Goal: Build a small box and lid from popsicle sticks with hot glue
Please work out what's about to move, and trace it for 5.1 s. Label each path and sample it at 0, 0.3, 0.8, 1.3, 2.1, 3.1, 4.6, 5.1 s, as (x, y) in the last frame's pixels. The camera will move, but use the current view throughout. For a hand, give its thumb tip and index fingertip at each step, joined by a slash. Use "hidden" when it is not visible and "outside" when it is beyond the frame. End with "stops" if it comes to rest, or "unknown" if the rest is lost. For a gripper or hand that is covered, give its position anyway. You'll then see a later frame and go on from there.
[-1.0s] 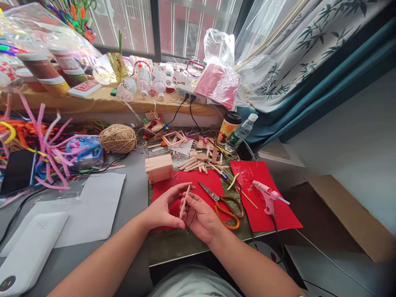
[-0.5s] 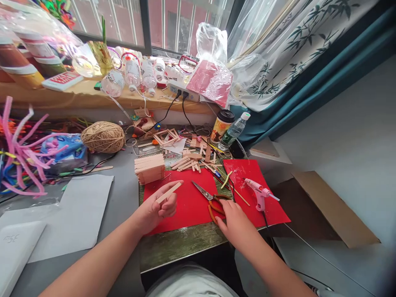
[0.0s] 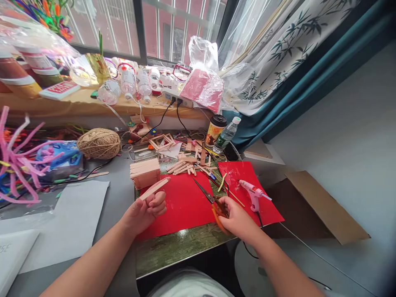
orange-handled scissors: (215, 205) (200, 222) (204, 212) (181, 239) (166, 235) (167, 230) (168, 225) (164, 224)
wooden popsicle stick: (154, 189) (157, 187) (156, 185) (156, 195) (160, 211) (160, 208) (159, 202) (152, 185)
left hand: (138, 199)/(151, 208) (141, 196)/(151, 207) (144, 194)/(163, 189) (138, 209)/(171, 184) (135, 226)/(179, 202) (138, 226)/(179, 199) (139, 180)/(170, 180) (138, 180)/(168, 181)
right hand: (214, 218)/(217, 207) (200, 245)/(195, 234) (225, 230)/(193, 222) (199, 262)/(176, 258) (162, 274)/(159, 240) (158, 248)/(161, 243) (156, 239)/(161, 238) (150, 236)/(159, 234)

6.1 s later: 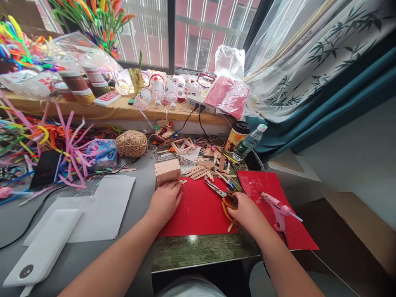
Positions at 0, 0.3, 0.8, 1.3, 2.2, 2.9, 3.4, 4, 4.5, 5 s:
wooden popsicle stick: (183, 182) (182, 184) (180, 187) (184, 190) (194, 201) stops
left hand: (181, 192)/(185, 186) (181, 192)/(184, 189) (180, 192)/(178, 190) (180, 191)/(180, 192) (190, 203)/(192, 200) (190, 200)/(193, 201) (191, 201)/(194, 201) (190, 200)/(193, 201) (189, 199)/(191, 200) (188, 199)/(189, 199)
right hand: (229, 207)/(230, 198) (231, 204)/(233, 201) (212, 216)/(212, 216) (202, 206)/(199, 201) (198, 203)/(195, 200) stops

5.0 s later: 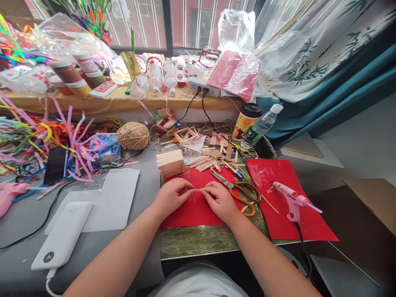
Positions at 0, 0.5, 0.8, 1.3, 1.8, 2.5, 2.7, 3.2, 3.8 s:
wooden popsicle stick: (197, 190) (206, 186) (218, 171) (201, 198) (194, 198) (192, 198) (193, 202) (193, 200) (190, 200)
popsicle stick box: (170, 163) (173, 164) (191, 182) (208, 199) (207, 198) (203, 199) stops
left hand: (193, 191)/(193, 190) (172, 168)/(161, 154) (186, 191)/(178, 171) (206, 216)/(195, 192) (203, 215)/(195, 193) (193, 222)/(199, 186) (189, 206)/(197, 190) (190, 205)/(198, 190) (188, 200)/(193, 186)
right hand: (205, 192)/(199, 191) (208, 189)/(203, 188) (222, 184)/(219, 175) (211, 206)/(202, 203) (203, 214)/(192, 205) (205, 212)/(188, 203) stops

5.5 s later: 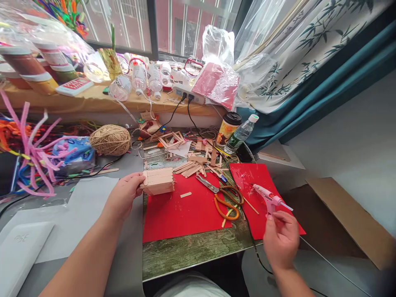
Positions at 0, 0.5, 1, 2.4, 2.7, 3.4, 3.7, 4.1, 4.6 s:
wooden popsicle stick: (272, 208) hidden hidden (194, 214) (195, 215) (185, 208) (185, 212) stops
pink hot glue gun: (270, 199) (273, 198) (276, 197) (210, 197) (211, 200) (225, 215) (220, 229) stops
left hand: (149, 176)/(151, 179) (149, 174)/(150, 185) (139, 173)/(137, 186) (196, 225)/(198, 204) (192, 224)/(197, 208) (186, 221)/(184, 199) (185, 227)/(185, 203) stops

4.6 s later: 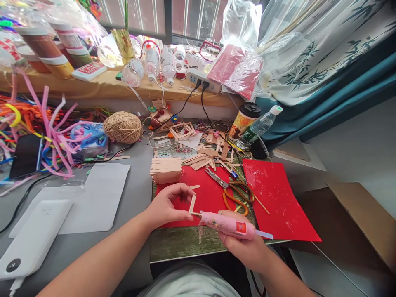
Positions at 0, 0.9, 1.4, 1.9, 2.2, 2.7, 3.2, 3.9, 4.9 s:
pink hot glue gun: (227, 225) (229, 219) (228, 223) (229, 215) (229, 213) (230, 212) (230, 212) (230, 217) (294, 190)
right hand: (220, 235)/(229, 239) (221, 227)/(229, 231) (221, 230)/(229, 235) (223, 227)/(227, 228) (223, 223)/(223, 225) (222, 222)/(221, 222) (223, 224)/(224, 227) (222, 228)/(221, 228) (279, 190)/(277, 195)

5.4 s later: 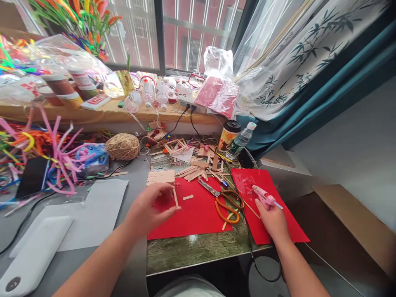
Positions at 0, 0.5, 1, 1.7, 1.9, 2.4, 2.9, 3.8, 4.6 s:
wooden popsicle stick: (175, 197) (143, 178) hidden hidden hidden hidden hidden hidden hidden
popsicle stick box: (161, 179) (161, 179) (161, 182) (162, 180) (162, 179) (163, 179) (165, 178) (179, 177) (179, 178)
left hand: (174, 206)/(171, 190) (140, 187)/(141, 174) (145, 185)/(147, 176) (148, 184)/(148, 175) (148, 185)/(147, 176) (149, 186)/(149, 176) (150, 174)/(143, 175) (169, 181)/(173, 182) (170, 182)/(173, 182)

